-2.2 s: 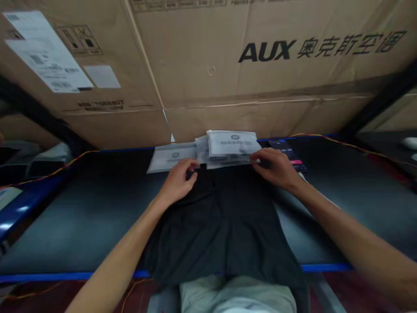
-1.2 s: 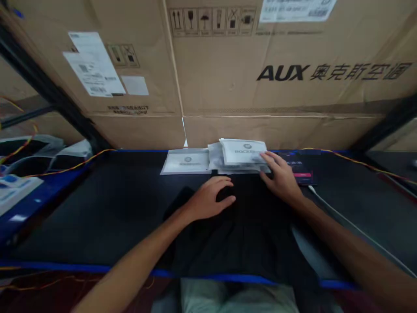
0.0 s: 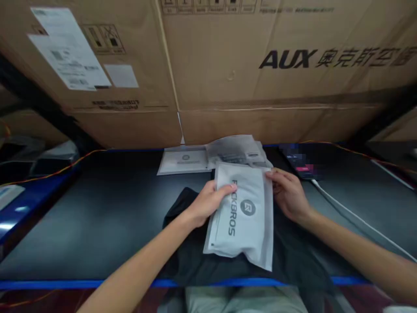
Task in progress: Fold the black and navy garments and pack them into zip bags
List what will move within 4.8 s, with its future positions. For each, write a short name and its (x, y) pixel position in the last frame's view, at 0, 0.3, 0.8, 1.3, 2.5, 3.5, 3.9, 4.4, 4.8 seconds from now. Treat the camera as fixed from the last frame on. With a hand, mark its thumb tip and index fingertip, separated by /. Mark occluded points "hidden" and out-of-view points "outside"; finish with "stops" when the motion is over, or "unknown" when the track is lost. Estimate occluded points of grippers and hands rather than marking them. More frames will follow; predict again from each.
black shorts: hidden hidden hidden hidden hidden (267, 175) (247, 191) (248, 197) (236, 189)
frosted ROCKBROS zip bag: (241, 213) (234, 207) (227, 193) (228, 188) (251, 208) (182, 154) (188, 157) stops
left hand: (240, 186)/(239, 192) (232, 180)/(230, 187) (218, 169)/(216, 177) (215, 165)/(215, 170) (230, 177)/(238, 187) (178, 153)/(175, 171) (192, 158)/(199, 162) (236, 209)/(240, 181) (205, 159)/(210, 160)
right hand: (267, 172)/(271, 182) (261, 178)/(266, 189) (250, 203)/(260, 219) (260, 201)/(258, 219) (254, 196)/(252, 194) (276, 172)/(265, 177) (265, 192)/(249, 169) (263, 184)/(245, 177) (259, 206)/(240, 190)

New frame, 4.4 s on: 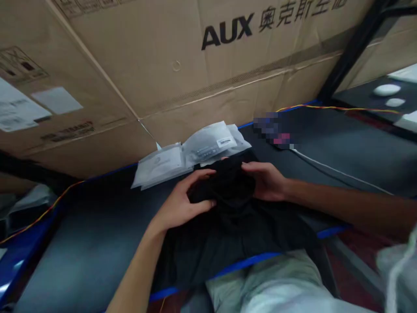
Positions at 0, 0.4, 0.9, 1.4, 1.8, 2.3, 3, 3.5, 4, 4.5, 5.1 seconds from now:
black shorts: (227, 185) (214, 182) (226, 202) (240, 211) (222, 215) (221, 205) (229, 197) (226, 208) (231, 212) (228, 209) (233, 218)
left hand: (216, 202)/(215, 173) (175, 162)/(182, 161) (188, 173)/(202, 176) (185, 183)/(195, 160) (180, 218)/(186, 205) (189, 181)/(189, 178) (200, 180)/(197, 164) (205, 199)/(203, 196) (216, 246)/(208, 218) (207, 230)/(207, 187) (203, 208)/(201, 181)
right hand: (237, 169)/(222, 166) (236, 192)/(219, 181) (255, 222)/(215, 188) (277, 205)/(225, 190) (252, 213)/(221, 196) (245, 182)/(232, 176) (249, 151)/(244, 141) (253, 234)/(239, 216) (284, 212)/(261, 219) (266, 237)/(246, 224) (236, 166)/(228, 151)

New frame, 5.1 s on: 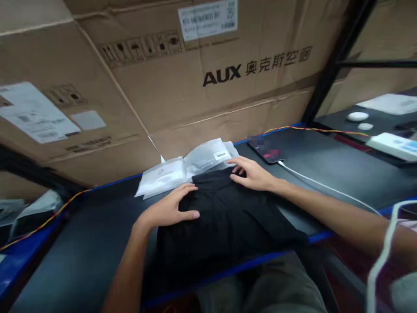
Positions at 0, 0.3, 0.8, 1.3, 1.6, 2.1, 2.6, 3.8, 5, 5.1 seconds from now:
black shorts: hidden hidden hidden hidden hidden (229, 164) (231, 152) (221, 177) (219, 195) (216, 206)
frosted ROCKBROS zip bag: (207, 156) (206, 157) (200, 146) (209, 161) (219, 171) (199, 169) (158, 171) (175, 193) stops
left hand: (200, 214)/(199, 190) (202, 206)/(200, 192) (205, 158)/(202, 156) (207, 164)/(203, 161) (214, 169)/(209, 169) (193, 167)/(190, 167) (144, 168)/(136, 169) (201, 169)/(200, 167) (199, 209)/(206, 190) (192, 209)/(198, 197)
right hand: (230, 176)/(224, 164) (228, 165)/(223, 157) (238, 156)/(236, 132) (235, 175)/(218, 148) (234, 188)/(217, 170) (235, 184)/(242, 173) (244, 155)/(236, 143) (247, 146)/(247, 157) (262, 166)/(251, 155) (268, 185)/(255, 175)

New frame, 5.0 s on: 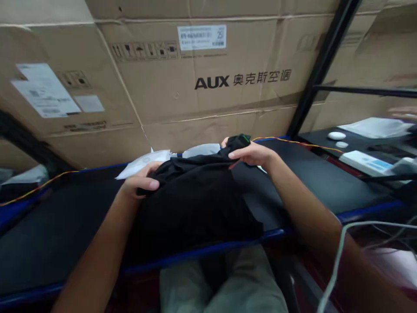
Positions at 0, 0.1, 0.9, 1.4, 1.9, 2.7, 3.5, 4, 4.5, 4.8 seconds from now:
black shorts: (192, 184) (188, 195) (193, 203) (193, 199) (195, 203) (183, 204) (193, 208) stops
frosted zip bag: (202, 150) (202, 150) (202, 150) (202, 150) (202, 150) (202, 150) (202, 150) (201, 155) (218, 147) (207, 149)
left hand: (164, 184)/(179, 175) (159, 185)/(170, 180) (186, 183)/(185, 180) (180, 168)/(177, 166) (175, 190)/(172, 182) (143, 189)/(148, 181) (164, 180)/(162, 179) (171, 183)/(168, 184) (175, 165)/(174, 162) (197, 180)/(196, 165)
right hand: (230, 158)/(225, 149) (234, 175)/(227, 168) (225, 186)/(218, 176) (219, 167)/(218, 167) (224, 166)/(221, 161) (237, 210)/(231, 203) (215, 162)/(211, 162) (215, 160)/(214, 158) (228, 133)/(227, 133) (223, 134)/(217, 136)

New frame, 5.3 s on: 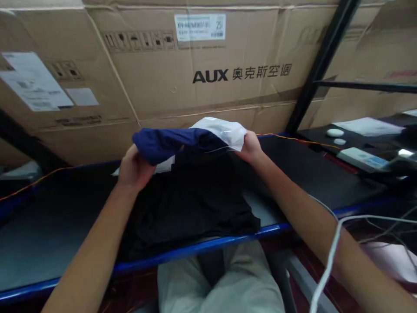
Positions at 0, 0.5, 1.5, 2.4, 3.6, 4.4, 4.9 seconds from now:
navy shorts: (168, 143) (156, 178) (189, 212) (199, 197) (194, 191) (195, 199) (200, 200)
frosted zip bag: (222, 133) (214, 121) hidden (144, 160) stops
left hand: (146, 139)/(153, 140) (151, 147)/(165, 161) unknown
right hand: (235, 123)/(223, 125) (237, 121)/(228, 121) (191, 187)/(183, 165) (194, 159)/(194, 165) (210, 164)/(210, 165) (218, 158)/(217, 153) (222, 158)/(220, 153)

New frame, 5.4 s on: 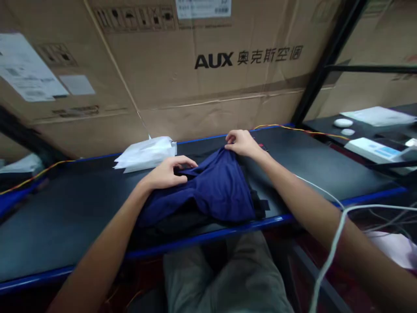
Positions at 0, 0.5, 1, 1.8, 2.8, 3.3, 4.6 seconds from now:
navy shorts: (205, 190) (193, 187) (204, 178) (193, 185) (186, 192) (187, 192) (192, 191)
left hand: (188, 176)/(198, 170) (178, 159)/(175, 152) (186, 208)/(180, 194) (163, 183)/(158, 177) (156, 190)/(157, 186) (143, 197)/(152, 195) (162, 179)/(166, 172)
right hand: (226, 147)/(225, 142) (241, 229)/(228, 209) (246, 180)/(237, 178) (224, 211)/(225, 203) (194, 205)/(191, 191) (196, 205)/(191, 192) (200, 201)/(181, 190)

